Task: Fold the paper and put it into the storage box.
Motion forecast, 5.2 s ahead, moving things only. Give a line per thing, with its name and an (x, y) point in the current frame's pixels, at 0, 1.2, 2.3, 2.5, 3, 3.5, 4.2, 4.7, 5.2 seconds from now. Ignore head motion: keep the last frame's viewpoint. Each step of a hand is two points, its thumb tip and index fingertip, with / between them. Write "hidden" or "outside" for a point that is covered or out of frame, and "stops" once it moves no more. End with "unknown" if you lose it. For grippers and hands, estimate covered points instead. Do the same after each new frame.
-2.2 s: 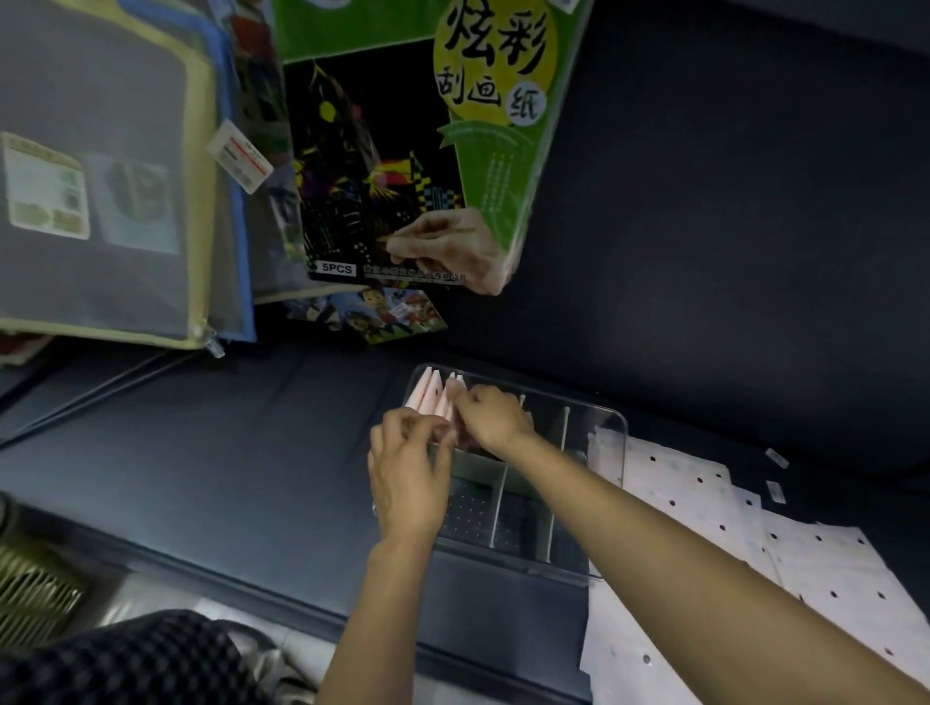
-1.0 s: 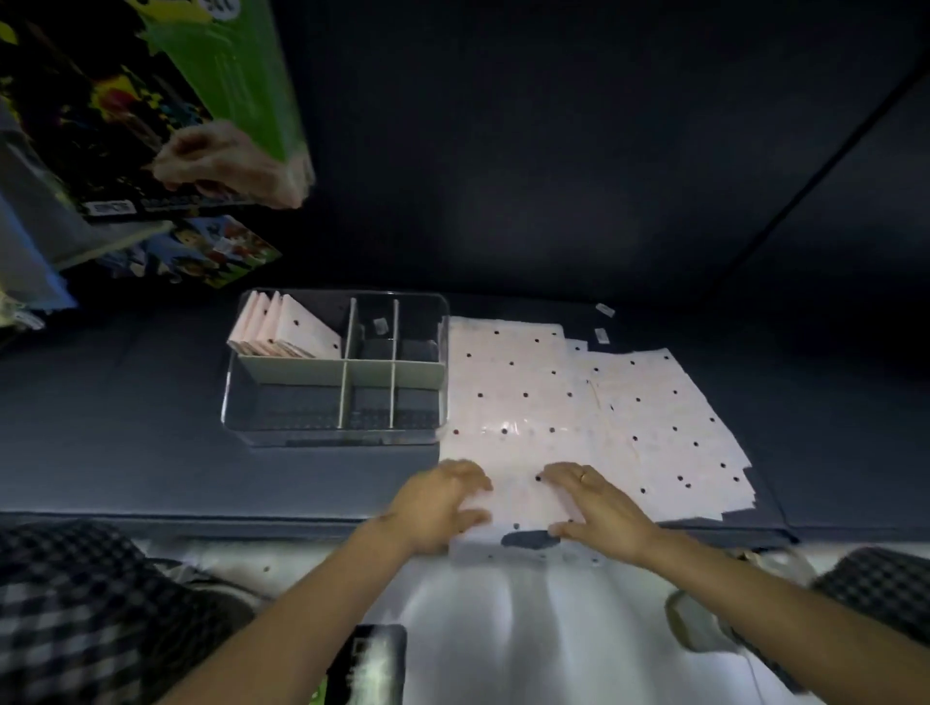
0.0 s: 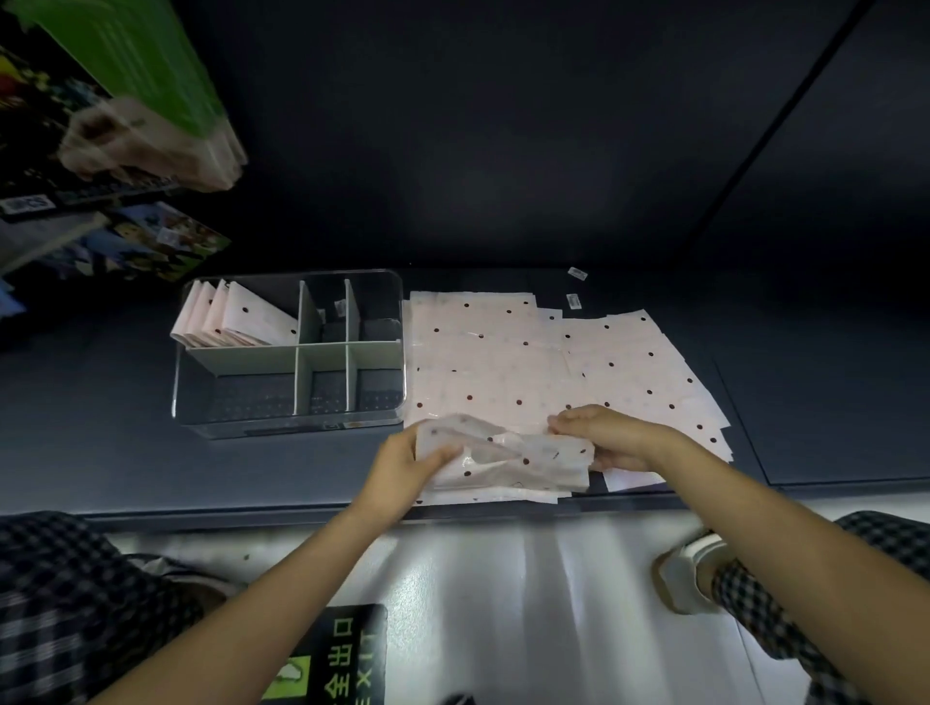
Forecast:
pink polka-dot paper bag: (497, 443) (489, 429) (493, 428) (493, 425) (503, 437) (489, 444) (506, 445) (485, 457) (481, 442)
left hand: (455, 444)/(460, 434) (480, 535)/(488, 467) (474, 483)/(474, 446) (469, 476)/(473, 432) (483, 483)/(491, 437) (493, 514)/(494, 444) (503, 482)/(499, 438) (454, 539)/(470, 513) (452, 467)/(449, 484)
right hand: (545, 419)/(546, 439) (567, 376)/(576, 372) (556, 490)/(537, 464) (550, 450)/(534, 452) (539, 419)/(542, 423) (508, 480)/(502, 440) (595, 465)/(580, 466) (493, 529)/(469, 493) (502, 451)/(510, 451)

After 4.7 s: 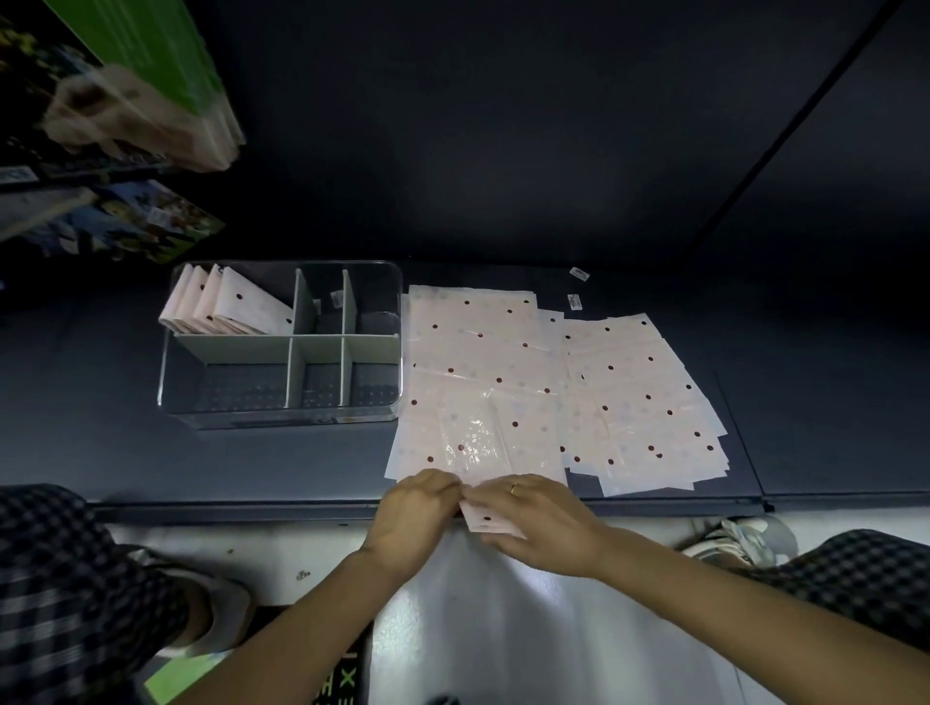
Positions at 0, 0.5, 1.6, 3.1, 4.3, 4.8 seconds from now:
pink polka-dot paper bag: (481, 458) (478, 443) (477, 445) (350, 305) (244, 295) (253, 306)
left hand: (446, 540)/(463, 514) (446, 467)/(443, 484) (476, 533)/(487, 465) (291, 300)/(299, 296) (204, 336)/(204, 316) (254, 335)/(255, 312)
right hand: (487, 531)/(464, 494) (497, 451)/(506, 452) (499, 411)/(488, 396) (368, 291)/(370, 296) (224, 292)/(247, 306) (325, 314)/(322, 313)

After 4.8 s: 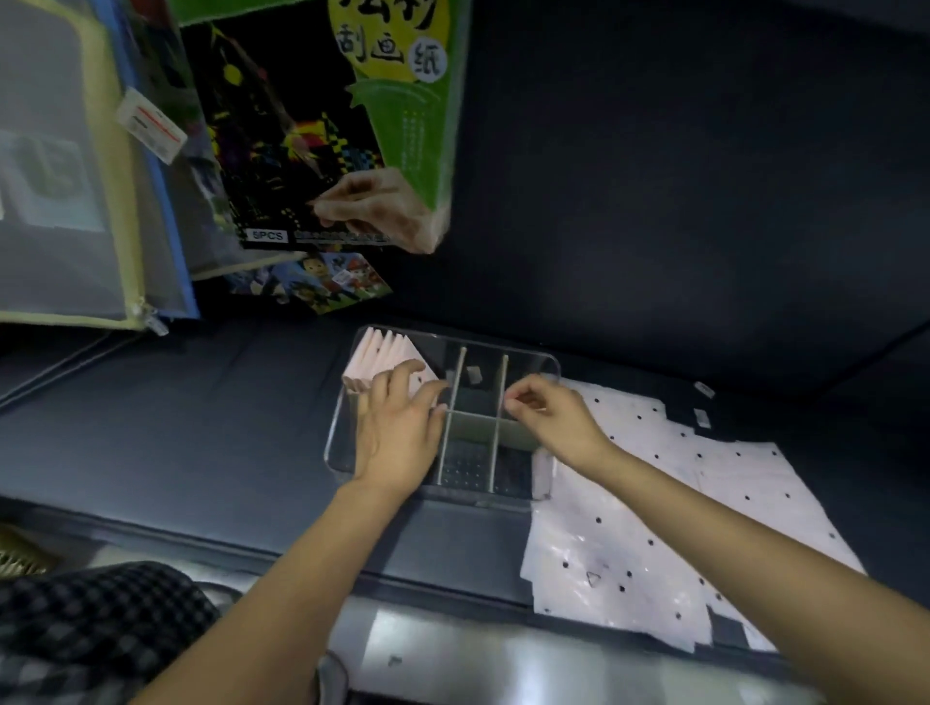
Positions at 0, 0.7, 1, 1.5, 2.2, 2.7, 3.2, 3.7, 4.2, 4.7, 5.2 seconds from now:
pink polka-dot paper bag: (610, 523) (610, 512) (614, 521) (632, 556) (639, 528) (612, 528) (612, 531) (614, 525) (624, 545) (619, 548) (607, 549)
left hand: (435, 411)/(437, 387) (564, 631)/(572, 564) (566, 646)/(576, 594) (586, 617)/(590, 593) (638, 563)/(647, 523) (618, 630)/(628, 565) (558, 608)/(571, 549) (601, 579)/(597, 539) (601, 578)/(610, 530) (640, 612)/(640, 545) (597, 610)/(593, 531)
right hand: (505, 402)/(501, 401) (675, 631)/(667, 613) (677, 665)/(665, 626) (712, 615)/(724, 628) (701, 479)/(693, 477) (671, 520)/(656, 496) (719, 663)/(710, 612) (693, 626)/(677, 594) (709, 571)/(695, 577) (680, 543)/(659, 516) (676, 628)/(671, 573)

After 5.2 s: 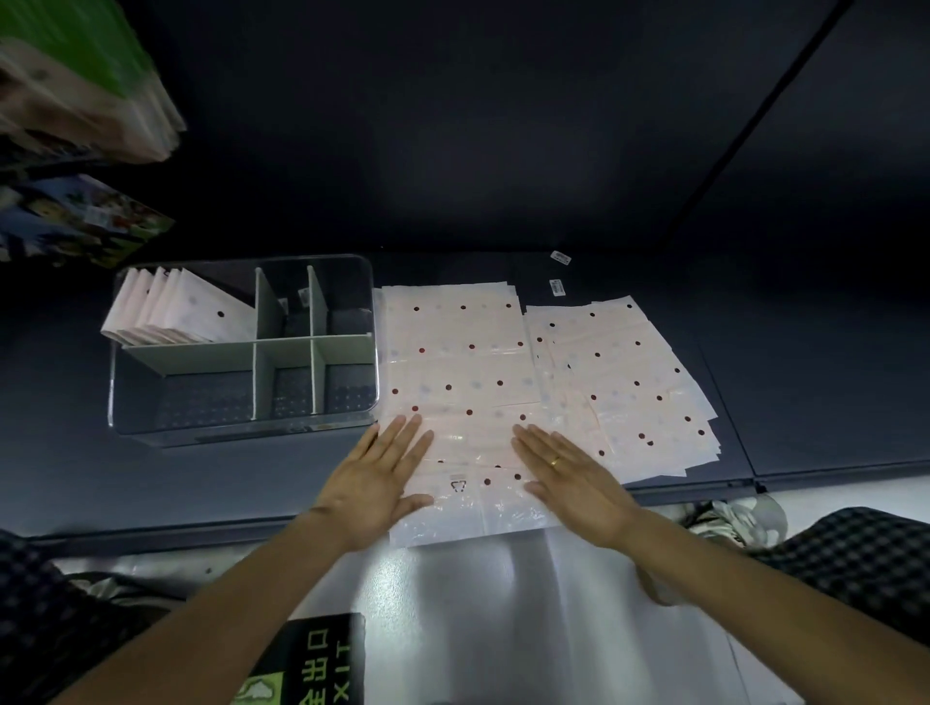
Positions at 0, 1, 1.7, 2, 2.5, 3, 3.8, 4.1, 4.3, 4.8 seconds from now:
pink polka-dot paper bag: (465, 436) (452, 478) (436, 457) (439, 459) (430, 455) (431, 461) (331, 347) (240, 278) (228, 287) (198, 307)
left hand: (435, 496)/(431, 425) (446, 542)/(462, 494) (415, 489)/(412, 495) (432, 514)/(430, 476) (458, 553)/(429, 481) (461, 517)/(424, 458) (295, 354)/(300, 363) (183, 337)/(185, 321) (191, 341)/(191, 328) (182, 354)/(176, 330)
right hand: (528, 489)/(521, 442) (497, 548)/(473, 530) (468, 469)/(472, 470) (462, 458)/(468, 456) (450, 453)/(461, 448) (454, 454)/(456, 445) (346, 318)/(345, 322) (260, 259)/(258, 267) (232, 270)/(244, 275) (178, 284)/(192, 317)

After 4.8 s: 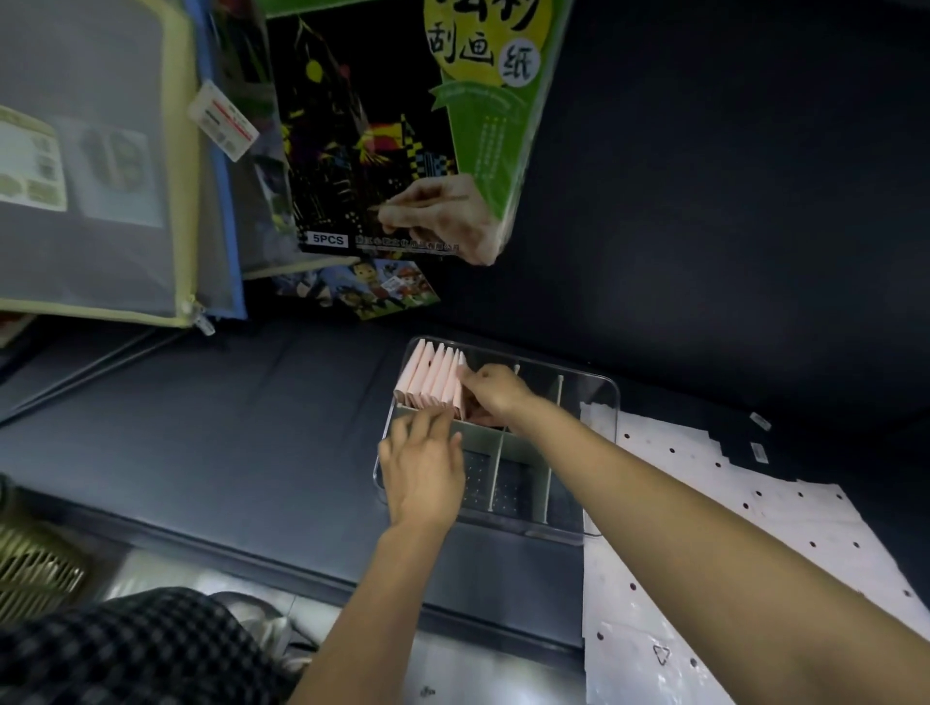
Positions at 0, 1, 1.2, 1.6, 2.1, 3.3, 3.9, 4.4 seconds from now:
pink polka-dot paper bag: (668, 581) (661, 575) (658, 575) (697, 604) (664, 557) (655, 564) (680, 566) (657, 564)
left hand: (453, 429)/(447, 404) outside/(635, 631) (603, 695)/(632, 644) (668, 606)/(670, 618) (686, 673)/(691, 597) (670, 648)/(655, 578) (694, 607)/(703, 562) (651, 623)/(651, 564)
right hand: (458, 364)/(463, 396) outside/(710, 643) outside/(717, 657) (803, 656)/(797, 669) (725, 524)/(731, 538) (749, 628)/(718, 576) (745, 544)/(732, 537) (738, 621)/(718, 589)

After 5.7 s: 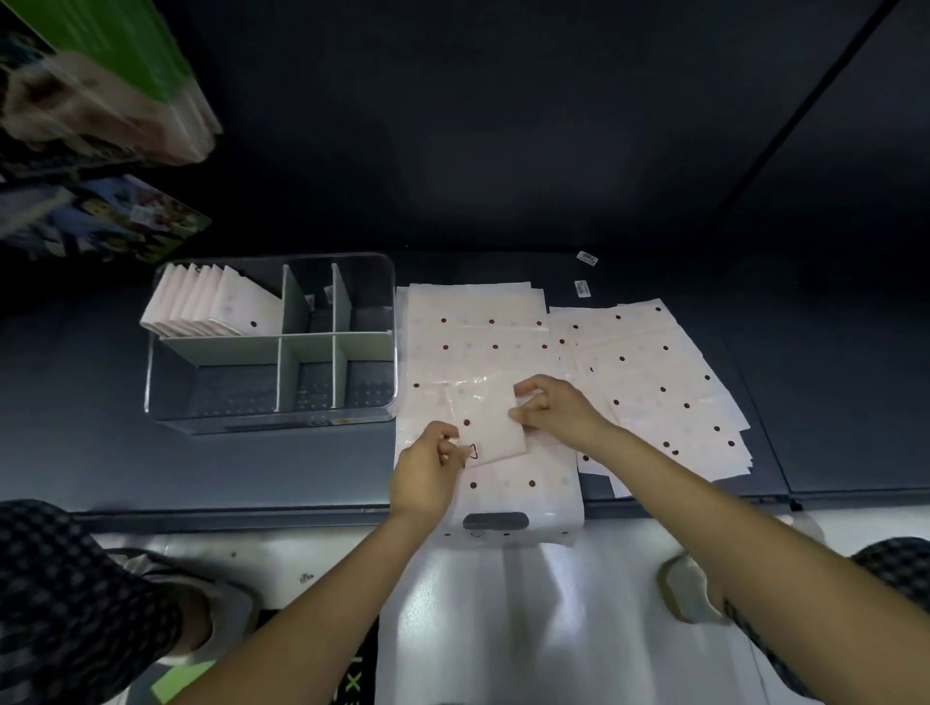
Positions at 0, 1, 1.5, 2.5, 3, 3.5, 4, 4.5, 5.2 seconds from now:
pink polka-dot paper bag: (487, 420) (485, 422) (476, 398) (260, 280) (242, 299) (252, 302) stops
pink polka-dot paper bag: (491, 400) (491, 400) (491, 400) (491, 400) (491, 400) (491, 400) (485, 419) (481, 434) (492, 390)
left hand: (461, 447)/(458, 440) (476, 505)/(482, 445) (465, 430)/(464, 395) (227, 329)/(222, 306) (215, 336)/(202, 302) (249, 325)/(255, 298) (433, 532)/(447, 490) (384, 557)/(431, 526) (468, 471)/(470, 430)
right hand: (511, 415)/(512, 395) (509, 469)/(505, 453) (502, 394)/(500, 390) (258, 263)/(269, 265) (206, 261)/(236, 297) (275, 283)/(272, 295) (538, 535)/(536, 503) (551, 507)/(552, 503) (588, 323)/(580, 319)

